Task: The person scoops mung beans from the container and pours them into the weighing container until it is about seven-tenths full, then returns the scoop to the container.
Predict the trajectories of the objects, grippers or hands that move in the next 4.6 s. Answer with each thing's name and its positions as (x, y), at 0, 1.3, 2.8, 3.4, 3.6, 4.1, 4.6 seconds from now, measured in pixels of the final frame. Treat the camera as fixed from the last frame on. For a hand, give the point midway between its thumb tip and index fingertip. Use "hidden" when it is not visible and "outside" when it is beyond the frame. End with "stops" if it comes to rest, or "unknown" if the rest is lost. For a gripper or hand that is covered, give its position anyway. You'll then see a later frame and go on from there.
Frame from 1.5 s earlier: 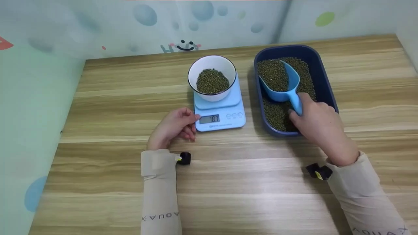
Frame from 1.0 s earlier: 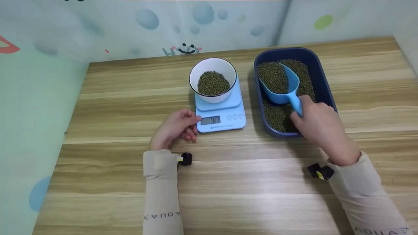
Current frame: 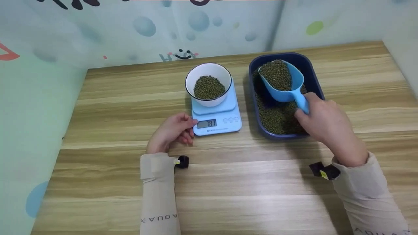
light blue plastic scoop: (285, 84) (306, 63) (247, 51) (243, 60) (241, 63) stops
right hand: (302, 100) (322, 86) (262, 71) (260, 78) (257, 79) stops

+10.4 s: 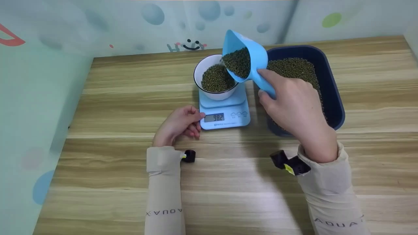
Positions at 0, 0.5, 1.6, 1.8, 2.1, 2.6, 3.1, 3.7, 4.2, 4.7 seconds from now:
light blue plastic scoop: (247, 61) (247, 61) (239, 63) (238, 63) (237, 63) (236, 63) (236, 59) (239, 59) (241, 56) (238, 55)
right hand: (259, 76) (259, 75) (253, 77) (253, 77) (251, 78) (249, 77) (249, 77) (254, 75) stops

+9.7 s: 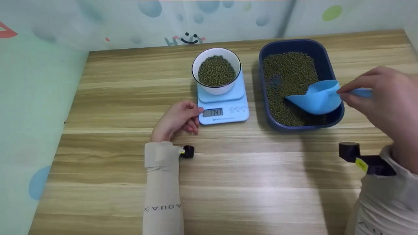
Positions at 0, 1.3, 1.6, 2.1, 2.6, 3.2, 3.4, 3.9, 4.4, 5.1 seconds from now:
light blue plastic scoop: (320, 98) (295, 86) (291, 86) (289, 81) (289, 80) (291, 77) (296, 73) (303, 65) (298, 64) (258, 57)
right hand: (342, 89) (312, 90) (309, 95) (305, 93) (304, 92) (307, 90) (311, 86) (320, 83) (317, 86) (275, 73)

